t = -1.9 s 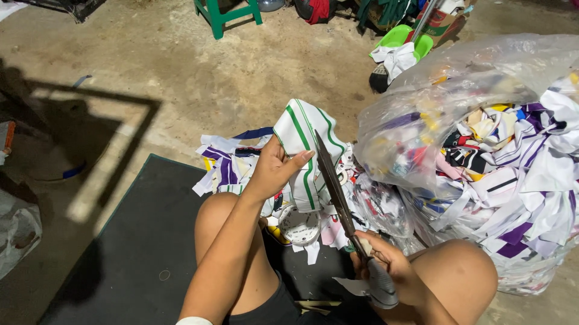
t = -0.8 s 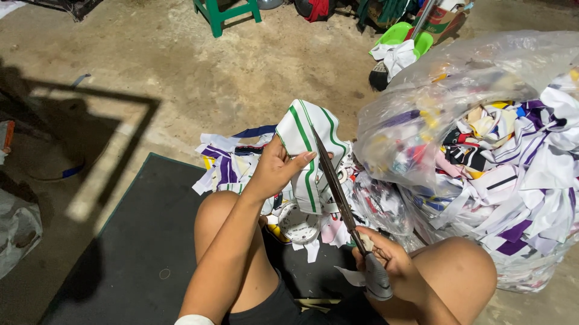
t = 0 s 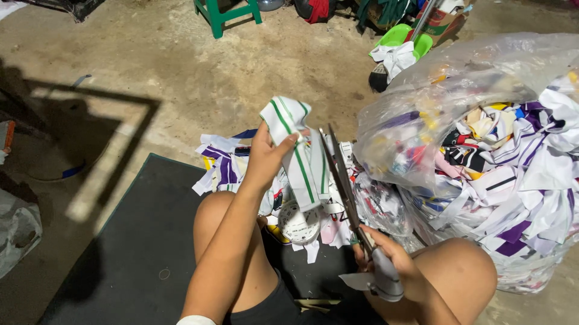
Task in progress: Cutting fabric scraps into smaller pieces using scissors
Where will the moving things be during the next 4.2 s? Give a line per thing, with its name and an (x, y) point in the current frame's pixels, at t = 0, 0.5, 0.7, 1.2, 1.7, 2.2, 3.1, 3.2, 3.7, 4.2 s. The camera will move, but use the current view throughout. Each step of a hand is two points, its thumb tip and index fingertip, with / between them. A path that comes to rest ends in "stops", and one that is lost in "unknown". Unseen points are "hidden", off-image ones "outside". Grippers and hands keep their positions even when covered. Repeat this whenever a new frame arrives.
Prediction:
large scissors with cloth-wrapped handle: (352, 215) (375, 198) (384, 202) (377, 196) (354, 180) (354, 180) (371, 183) (376, 177) (370, 211) (399, 195)
white fabric piece with green stripes: (297, 147) (302, 179) (303, 171) (294, 200) (247, 182) (241, 176) (314, 181) (318, 174) (304, 142) (305, 145)
left hand: (296, 134)/(289, 115) (284, 191)/(284, 183) (298, 144)/(299, 153) (270, 147)/(269, 161) (256, 126)/(269, 127) (259, 135)/(292, 128) (302, 140)/(301, 155) (300, 137)/(299, 154) (293, 141)/(293, 135) (295, 142)/(289, 143)
right hand: (364, 258)/(350, 228) (378, 242)/(371, 233) (382, 233)/(381, 237) (373, 222)/(377, 232) (351, 199)/(350, 210) (353, 196)/(351, 208) (370, 226)/(369, 202) (367, 237)/(377, 198) (352, 264)/(369, 210) (377, 243)/(381, 206)

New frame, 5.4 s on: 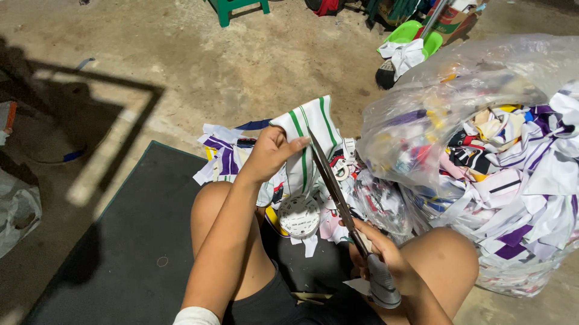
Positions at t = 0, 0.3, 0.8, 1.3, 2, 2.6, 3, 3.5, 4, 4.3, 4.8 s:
large scissors with cloth-wrapped handle: (345, 215) (346, 211) (345, 211) (345, 211) (344, 213) (343, 211) (342, 211) (341, 209) (358, 213) (347, 215) (388, 203)
white fabric piece with green stripes: (308, 137) (311, 136) (311, 143) (311, 144) (311, 146) (311, 145) (310, 146) (310, 145) (303, 141) (292, 136) (314, 150)
left hand: (308, 139)/(308, 138) (312, 144)/(314, 129) (311, 149)/(310, 145) (312, 148)/(311, 146) (310, 151)/(314, 144) (311, 151)/(313, 146) (312, 152)/(316, 144) (312, 154)/(317, 144) (294, 135)/(313, 143) (269, 114)/(290, 115) (311, 131)/(316, 127)
right hand: (355, 257)/(341, 220) (359, 257)/(341, 219) (351, 261)/(339, 220) (350, 260)/(339, 227) (349, 256)/(339, 230) (350, 260)/(339, 230) (345, 261)/(338, 232) (344, 259)/(335, 233) (363, 265)/(352, 231) (368, 237)/(349, 241) (381, 240)/(353, 217)

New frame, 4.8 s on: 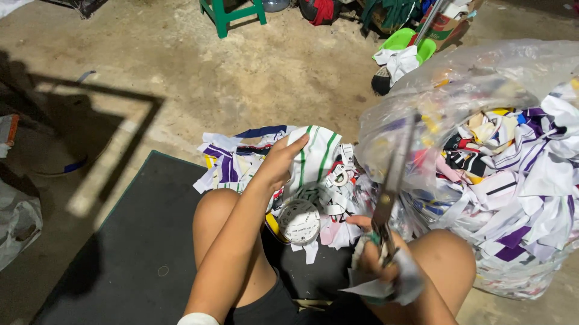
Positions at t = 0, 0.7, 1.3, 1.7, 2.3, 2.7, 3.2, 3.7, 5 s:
large scissors with cloth-wrapped handle: (385, 206) (420, 174) (371, 215) (341, 234) (337, 234) (344, 227) (348, 221) stops
white fabric piece with green stripes: (311, 155) (326, 156) (304, 138) (291, 133) (288, 134) (303, 140) (316, 143) (318, 145) (321, 149)
left hand: (308, 137)/(313, 133) (317, 123)/(321, 127) (298, 132)/(298, 114) (289, 138)/(293, 121) (285, 150)/(290, 133) (309, 162)/(311, 139) (325, 162)/(333, 134) (326, 166)/(334, 138) (328, 169)/(339, 142)
right hand: (380, 243)/(352, 220) (456, 198)/(415, 177) (377, 248)/(355, 233) (349, 247)/(337, 260) (352, 300)/(334, 261) (352, 293)/(340, 257) (351, 288)/(342, 249) (345, 283)/(349, 254) (344, 277)/(348, 257)

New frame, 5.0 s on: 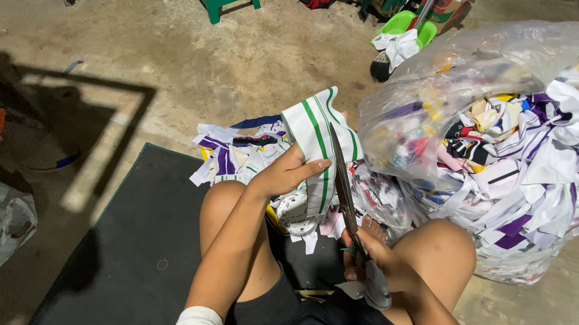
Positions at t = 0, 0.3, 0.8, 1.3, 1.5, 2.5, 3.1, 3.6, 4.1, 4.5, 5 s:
white fabric piece with green stripes: (320, 141) (321, 142) (323, 143) (323, 143) (324, 145) (328, 147) (331, 149) (331, 150) (331, 147) (332, 152) (334, 153)
left hand: (327, 162)/(339, 134) (330, 165)/(340, 147) (331, 167)/(341, 149) (330, 169)/(339, 145) (333, 172)/(341, 147) (336, 175)/(345, 162) (338, 180)/(346, 167) (340, 183)/(345, 169) (339, 158)/(346, 135) (336, 169)/(335, 169) (338, 174)/(341, 170)
right hand: (345, 272)/(349, 252) (345, 268)/(349, 249) (344, 269)/(350, 250) (346, 242)/(349, 247) (348, 245)/(348, 247) (359, 228)/(347, 245) (352, 242)/(347, 246) (347, 257)/(350, 248) (356, 220)/(344, 236) (345, 240)/(346, 239) (343, 266)/(350, 244)

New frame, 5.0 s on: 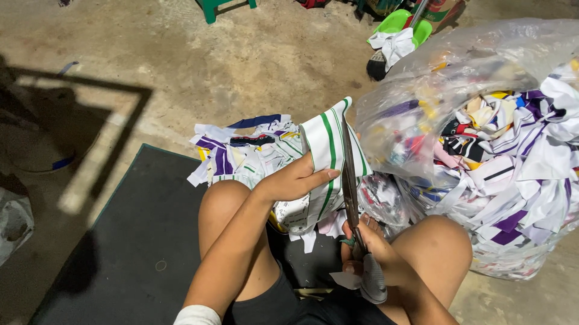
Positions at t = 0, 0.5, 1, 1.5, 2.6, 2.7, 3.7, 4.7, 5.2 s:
large scissors with cloth-wrapped handle: (352, 206) (352, 207) (343, 217) (367, 237) (414, 217) (409, 211) (386, 178) (352, 157) (354, 173)
white fabric piece with green stripes: (331, 152) (331, 151) (305, 155) (239, 157) (239, 155) (236, 141) (325, 148) (341, 135) (342, 141)
left hand: (335, 172)/(338, 169) (337, 173)/(351, 154) (305, 126)/(312, 120) (245, 153)/(233, 145) (218, 163)/(224, 166) (215, 146)/(223, 148) (357, 112)/(338, 130) (341, 144)/(348, 139) (334, 142)/(347, 138)
right hand: (341, 263)/(348, 242) (355, 218)/(350, 239) (353, 255)/(344, 245) (379, 280)/(373, 261) (396, 244)/(406, 224) (387, 236)/(394, 221) (360, 200)/(380, 177) (358, 212)/(369, 173) (338, 228)/(343, 196)

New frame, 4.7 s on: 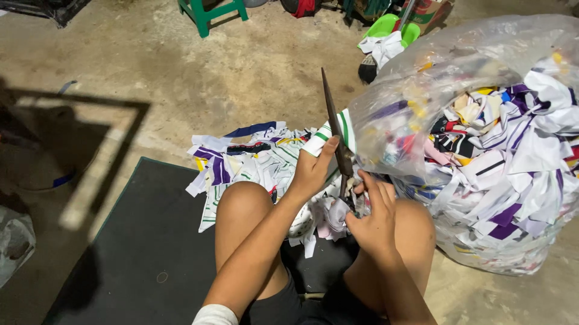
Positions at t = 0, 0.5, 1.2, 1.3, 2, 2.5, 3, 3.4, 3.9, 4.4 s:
large scissors with cloth-wrapped handle: (343, 158) (346, 174) (344, 226) (340, 231) (332, 224) (339, 219) (339, 217) (340, 216) stops
white fabric piece with green stripes: (331, 137) (330, 143) (278, 141) (278, 138) (284, 150) (303, 157) (294, 159) (300, 150) (294, 164) (301, 145)
left hand: (332, 146)/(338, 141) (323, 144)/(336, 140) (271, 128)/(262, 147) (267, 127)/(278, 122) (273, 138)/(283, 134) (306, 164)/(314, 164) (283, 138)/(299, 132) (298, 155)/(307, 145) (283, 130)/(273, 150) (298, 143)/(297, 140)
right hand: (352, 212)/(359, 172) (333, 228)/(337, 197) (366, 272)/(349, 242) (363, 297)/(346, 249) (346, 281)/(333, 249) (358, 280)/(339, 243) (368, 256)/(338, 242) (359, 274)/(339, 244) (362, 256)/(345, 245) (369, 255)/(343, 246)

